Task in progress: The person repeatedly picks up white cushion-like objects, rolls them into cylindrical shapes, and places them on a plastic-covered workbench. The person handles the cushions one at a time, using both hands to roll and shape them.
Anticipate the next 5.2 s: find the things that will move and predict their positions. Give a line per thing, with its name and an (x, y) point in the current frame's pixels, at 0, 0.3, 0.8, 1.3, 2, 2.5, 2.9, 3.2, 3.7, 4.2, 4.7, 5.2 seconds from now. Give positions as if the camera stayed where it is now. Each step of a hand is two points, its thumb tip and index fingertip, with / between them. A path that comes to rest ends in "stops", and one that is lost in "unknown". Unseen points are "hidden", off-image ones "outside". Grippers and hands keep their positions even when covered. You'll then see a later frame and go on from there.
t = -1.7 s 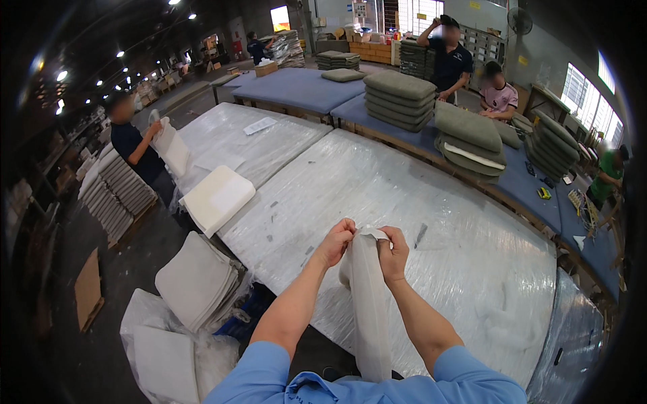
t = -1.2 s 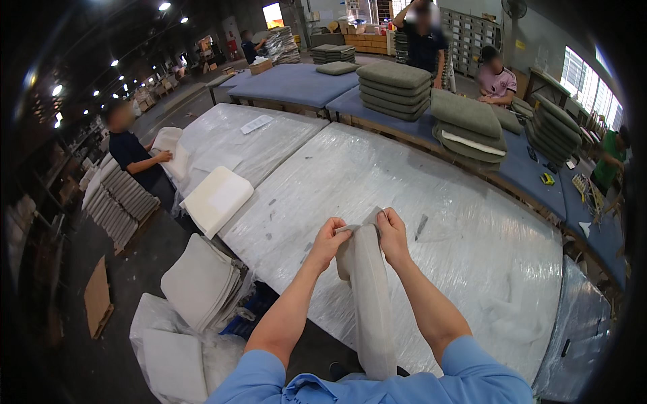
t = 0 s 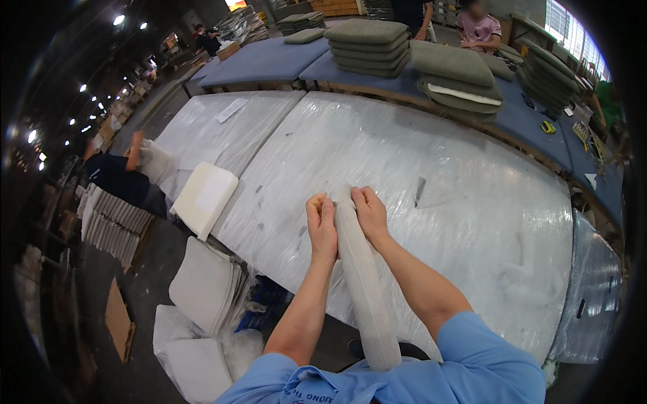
light gray fabric-covered cushion: (363, 278) (360, 279) (367, 280) (362, 281) (354, 283) (368, 279) (358, 282) (361, 278) (360, 278) (362, 278) (354, 284) (345, 287)
left hand: (323, 200)/(326, 195) (320, 211)/(313, 193) (329, 227)/(324, 208) (312, 208)/(320, 192) (303, 188)/(312, 181) (319, 173)/(317, 167) (302, 187)/(301, 183) (300, 182)/(302, 174) (291, 188)/(294, 182) (287, 204)/(298, 198) (282, 221)/(284, 208) (273, 231)/(280, 220)
right hand: (358, 186)/(354, 194) (355, 197)/(350, 183) (369, 219)/(360, 199) (358, 188)/(349, 171) (337, 179)/(333, 163) (356, 180)/(351, 168) (347, 186)/(339, 172) unknown

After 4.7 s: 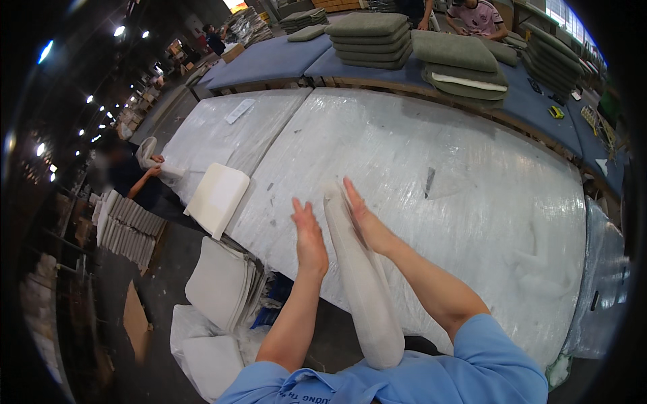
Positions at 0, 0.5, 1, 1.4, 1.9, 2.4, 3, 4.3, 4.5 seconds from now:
light gray fabric-covered cushion: (363, 276) (354, 279) (361, 271) (361, 273) (364, 271) (355, 273) (357, 273) (355, 284) (352, 283)
left hand: (289, 215)/(293, 202) (282, 225)/(290, 214) (285, 195)/(294, 189) (306, 179)/(328, 183) (298, 178)/(304, 171) (300, 203)/(303, 193) (292, 234)/(298, 218) (353, 328)/(344, 286) (364, 330)/(345, 293)
right hand: (354, 198)/(346, 177) (345, 189)/(335, 166) (343, 174)/(339, 158) (347, 182)/(343, 167) (354, 182)/(349, 165) (383, 204)/(362, 188) (369, 207)/(359, 174) (391, 299)/(379, 266) (384, 336)/(380, 278)

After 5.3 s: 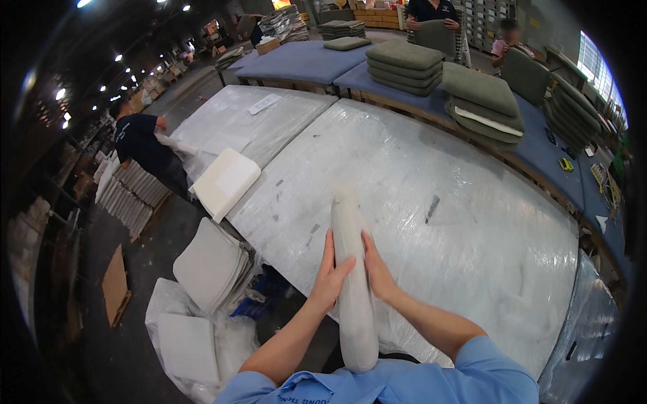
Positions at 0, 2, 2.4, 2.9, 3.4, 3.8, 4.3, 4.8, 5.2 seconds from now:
left hand: (348, 254)/(331, 231) (307, 191)/(311, 186) (319, 182)/(320, 173) (337, 166)/(341, 162) (370, 196)/(361, 172) (354, 203)/(353, 206) (354, 199)/(354, 209) (348, 191)/(343, 209) (332, 200)/(346, 200)
right hand: (366, 251)/(363, 231) (366, 173)/(365, 158) (361, 189)/(351, 194) (369, 193)/(365, 210) (371, 194)/(364, 206) (359, 207)/(359, 215) (362, 207)/(360, 220) (353, 205)/(350, 215) (355, 203)/(352, 213)

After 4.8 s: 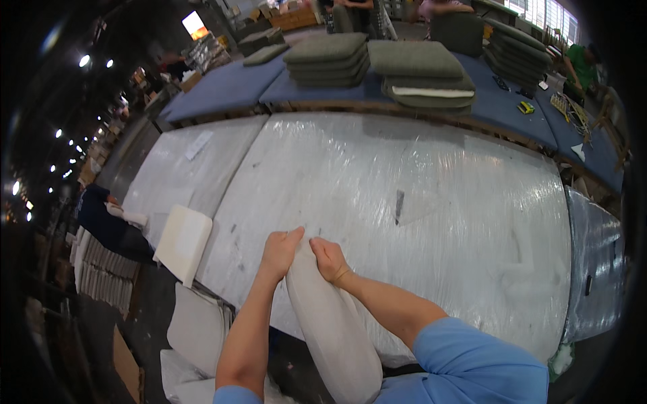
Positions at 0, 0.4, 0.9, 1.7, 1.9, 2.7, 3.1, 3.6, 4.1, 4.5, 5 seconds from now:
light gray fabric-covered cushion: (330, 318) (329, 318) (330, 323) (324, 323) (322, 328) (322, 327) (320, 323) (342, 312) (330, 319) (328, 317) (310, 318)
left hand: (301, 231)/(302, 251) (285, 251)/(302, 240) (293, 242)/(304, 243) (262, 235)/(264, 227) (263, 229)/(260, 214) (274, 234)/(275, 214) (270, 279)/(280, 258) (296, 282)/(299, 253) (295, 261)/(290, 237) (301, 236)/(295, 223) (266, 229)/(277, 231)
right hand: (313, 241)/(314, 251) (315, 238)/(316, 247) (314, 238)/(316, 250) (282, 247)/(282, 213) (283, 245)/(282, 219) (297, 239)/(294, 218) (306, 261)/(301, 232) (333, 252)/(329, 235) (320, 267)/(319, 238) (314, 244)/(312, 222) (344, 301)/(351, 291)

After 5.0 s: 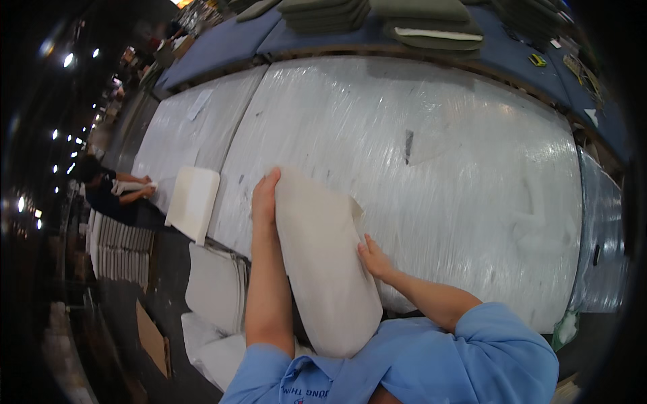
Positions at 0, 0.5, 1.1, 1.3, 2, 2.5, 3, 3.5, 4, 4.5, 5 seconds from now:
light gray fabric-covered cushion: (325, 260) (345, 254) (337, 240) (332, 231) (348, 241) (345, 249) (344, 248) (370, 245) (341, 281) (299, 294) (286, 307)
left hand: (276, 169)/(287, 170) (335, 272)/(349, 264) (304, 203)/(312, 189) (294, 181)/(309, 171) (301, 164)/(314, 151) (295, 165)/(307, 152) (303, 153)/(323, 155) (293, 177)/(316, 183) (262, 258)/(280, 250) (252, 290)/(258, 279) (249, 307)/(260, 302)
right hand: (359, 241)/(366, 232) (373, 232)/(366, 213) (344, 196)/(336, 184) (335, 177)/(328, 171) (346, 172)/(341, 159) (332, 156)/(327, 146) (330, 135)/(333, 151) (305, 138)/(319, 152) (252, 219)/(268, 228) (243, 248)/(256, 252) (228, 291)/(249, 284)

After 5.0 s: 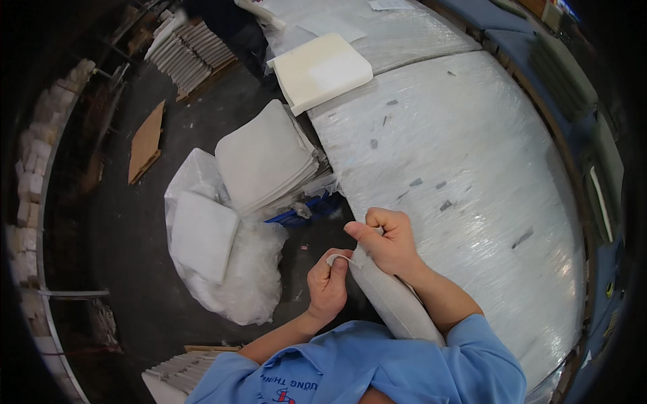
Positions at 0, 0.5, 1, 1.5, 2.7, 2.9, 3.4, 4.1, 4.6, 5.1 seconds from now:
light gray fabric-covered cushion: (398, 301) (392, 302) (390, 297) (395, 293) (389, 314) (389, 320) (436, 310) (456, 249) (466, 256) (484, 271)
left hand: (343, 258)/(352, 256) (342, 246)/(355, 249) (346, 227)/(359, 238) (350, 237)/(363, 248) (339, 239)/(347, 226) (338, 238)/(358, 219) (336, 237)/(349, 233) (386, 253)/(380, 271) (552, 178)/(545, 186) (546, 220)/(541, 201)
right hand: (348, 229)/(376, 241) (354, 218)/(374, 235) (359, 203)/(375, 225) (363, 200)/(380, 220) (456, 314)/(459, 305) (480, 372)/(470, 364) (530, 334)/(507, 313) (563, 200)/(535, 190) (573, 201)/(547, 182) (553, 235)/(556, 221)

